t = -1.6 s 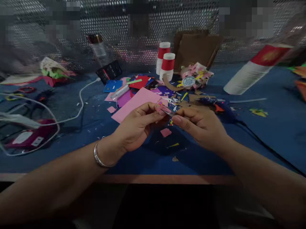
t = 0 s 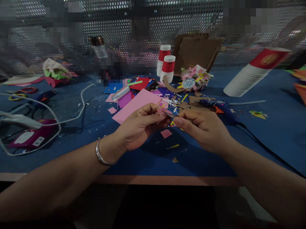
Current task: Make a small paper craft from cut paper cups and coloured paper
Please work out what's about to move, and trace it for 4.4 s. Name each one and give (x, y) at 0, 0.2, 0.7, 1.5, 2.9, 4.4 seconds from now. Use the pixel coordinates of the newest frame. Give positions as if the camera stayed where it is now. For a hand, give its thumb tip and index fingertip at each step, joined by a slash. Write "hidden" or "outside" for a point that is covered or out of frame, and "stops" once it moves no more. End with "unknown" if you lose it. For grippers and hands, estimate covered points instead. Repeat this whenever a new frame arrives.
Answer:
small black thread snips: (173, 116) (173, 117) (173, 115) (173, 117) (182, 119) (191, 126)
small pink paper piece: (164, 111) (164, 111) (163, 111) (166, 115) (176, 124) (168, 130)
left hand: (169, 114)/(163, 114) (170, 114)/(162, 115) (168, 114)/(162, 116) (171, 113)/(164, 119) (179, 120)/(173, 124) (172, 127)/(167, 126)
right hand: (171, 119)/(184, 131) (171, 119)/(184, 131) (173, 118)/(185, 132) (172, 118)/(184, 132) (177, 120)/(190, 134) (187, 126)/(192, 122)

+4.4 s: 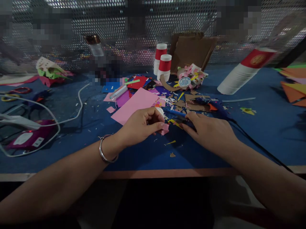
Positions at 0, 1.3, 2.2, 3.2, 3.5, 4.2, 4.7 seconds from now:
small black thread snips: (186, 123) (188, 126) (194, 124) (193, 113) (184, 116) (185, 120) (184, 119)
small pink paper piece: (165, 127) (171, 126) (166, 118) (169, 121) (174, 126) (174, 130) (169, 124)
left hand: (169, 124)/(164, 123) (170, 127)/(168, 128) (168, 117)/(162, 116) (173, 120)/(167, 119) (178, 124)/(169, 124) (181, 130)/(173, 128) (177, 123)/(166, 121)
right hand: (183, 123)/(188, 119) (174, 127)/(172, 130) (191, 127)/(194, 129) (184, 117)/(184, 110) (172, 128)/(175, 121) (171, 131)/(176, 124) (174, 124)/(175, 123)

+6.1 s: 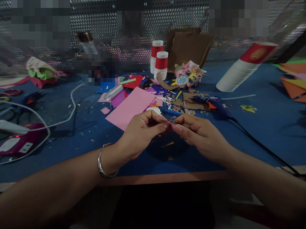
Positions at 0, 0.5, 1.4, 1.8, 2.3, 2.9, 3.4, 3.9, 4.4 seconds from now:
small black thread snips: (174, 123) (177, 118) (183, 118) (182, 120) (175, 124) (175, 123) hidden hidden hidden
small pink paper piece: (171, 125) (174, 120) (174, 127) (172, 123) (171, 125) (174, 126) (185, 117) (184, 119) (184, 119)
left hand: (178, 125)/(165, 124) (175, 124)/(167, 124) (178, 133)/(174, 116) (179, 124)/(168, 124) (175, 122)/(168, 123) (180, 125)/(169, 125) (166, 129)/(161, 123) (150, 130)/(153, 128) (165, 131)/(157, 130)
right hand: (172, 125)/(176, 133) (176, 113)/(182, 125) (172, 132)/(177, 127) (172, 127)/(178, 129) (173, 124)/(174, 133) (174, 126)/(176, 137) (182, 110)/(184, 125) (181, 114)/(186, 127) (180, 117)/(183, 127)

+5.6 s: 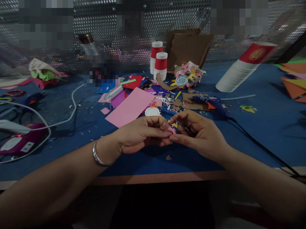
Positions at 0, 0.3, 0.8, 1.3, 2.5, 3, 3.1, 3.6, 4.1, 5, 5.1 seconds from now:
small black thread snips: (182, 127) (182, 130) (186, 129) (185, 125) (186, 126) (181, 129) (180, 130) (179, 129) (178, 128) (174, 121) (174, 121)
small pink paper square: (172, 131) (172, 133) (174, 132) (172, 128) (167, 130) (167, 128) (167, 128) (167, 128) (167, 130) (167, 121) (167, 122)
left hand: (176, 136)/(168, 131) (181, 135)/(169, 132) (177, 135)/(167, 131) (177, 133)/(169, 130) (171, 130)/(163, 127) (172, 130)/(164, 129) (173, 131)/(165, 130) (172, 132)/(166, 130) (173, 133)/(167, 132) (172, 123)/(164, 123) (173, 123)/(164, 125)
right hand: (166, 138)/(170, 124) (167, 139)/(169, 131) (169, 136)/(172, 129) (170, 131)/(173, 127) (171, 128)/(173, 125) (171, 132)/(169, 129) (170, 132)/(168, 127) (171, 132)/(167, 126) (169, 131)/(170, 129) (172, 123)/(176, 131) (171, 125)/(176, 132)

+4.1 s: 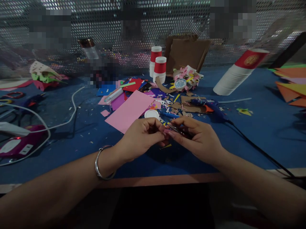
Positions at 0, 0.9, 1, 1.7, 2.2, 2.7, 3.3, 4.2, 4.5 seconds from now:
small black thread snips: (177, 130) (173, 123) (173, 124) (172, 126) (172, 127) (174, 126) (179, 130) (172, 128) (172, 128)
small pink paper square: (166, 132) (166, 124) (166, 125) (167, 128) (168, 128) (169, 129) (170, 131) (163, 127) (163, 126)
left hand: (172, 136)/(166, 134) (171, 125)/(163, 126) (171, 126)/(163, 128) (174, 129)/(165, 129) (175, 129)/(164, 130) (174, 129)/(164, 130) (167, 139)/(166, 136) (167, 128)/(162, 128) (168, 132)/(165, 130)
right hand: (168, 133)/(169, 132) (171, 126)/(175, 133) (170, 127)/(175, 134) (170, 129)/(176, 138) (170, 129)/(178, 140) (171, 128)/(179, 141) (166, 132)/(173, 137) (167, 130)/(175, 140) (169, 131)/(178, 142)

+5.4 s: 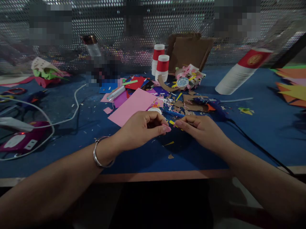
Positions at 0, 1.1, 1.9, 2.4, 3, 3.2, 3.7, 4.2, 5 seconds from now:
small black thread snips: (181, 123) (186, 127) (185, 128) (187, 127) (187, 127) (189, 128) hidden hidden hidden
small pink paper square: (166, 128) (162, 129) (154, 134) (153, 134) (153, 134) (156, 133) (162, 124) hidden hidden
left hand: (174, 130)/(168, 130) (166, 129)/(165, 129) (153, 128)/(156, 129) (154, 133)/(154, 131) (154, 134)/(150, 133) (158, 133)/(153, 133) (161, 126)/(160, 123) (150, 129)/(154, 130) (150, 133)/(152, 133)
right hand: (173, 122)/(184, 133) (179, 129)/(184, 129) (182, 130)/(187, 126) (181, 129)/(185, 125) (181, 130)/(187, 127) (182, 128)/(186, 126) (167, 126)/(165, 127) (162, 130)/(162, 133) (161, 132)/(159, 133)

